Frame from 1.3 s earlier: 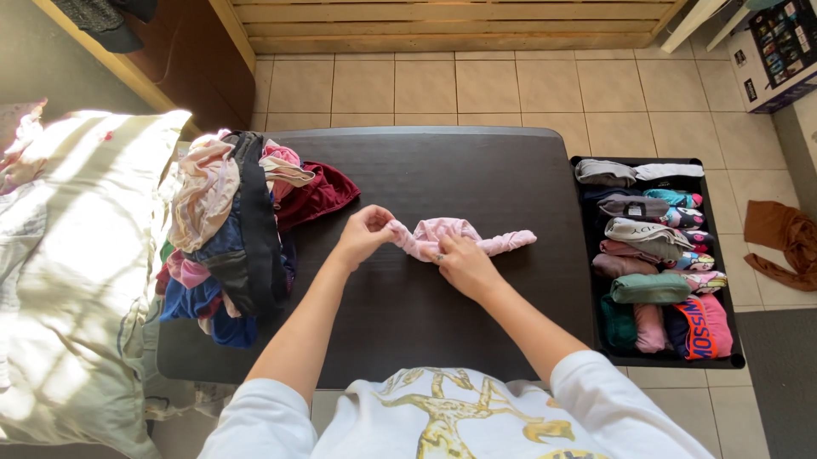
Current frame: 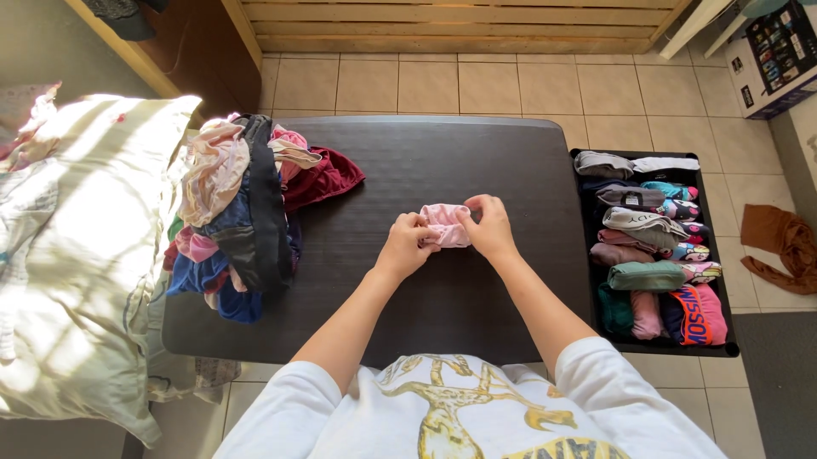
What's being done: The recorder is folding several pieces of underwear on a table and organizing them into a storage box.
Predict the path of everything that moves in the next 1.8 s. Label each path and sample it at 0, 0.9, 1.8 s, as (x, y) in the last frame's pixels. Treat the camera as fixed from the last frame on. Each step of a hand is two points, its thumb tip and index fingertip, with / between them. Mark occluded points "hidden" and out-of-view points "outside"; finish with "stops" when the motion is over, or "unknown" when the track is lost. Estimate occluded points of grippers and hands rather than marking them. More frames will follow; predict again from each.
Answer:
light pink underwear: (446, 224) (457, 216) (460, 213)
left hand: (438, 248)/(438, 235) (444, 214)/(444, 213) (445, 185)/(437, 176)
right hand: (457, 217)/(463, 205) (471, 217)/(455, 211) (468, 201)/(461, 205)

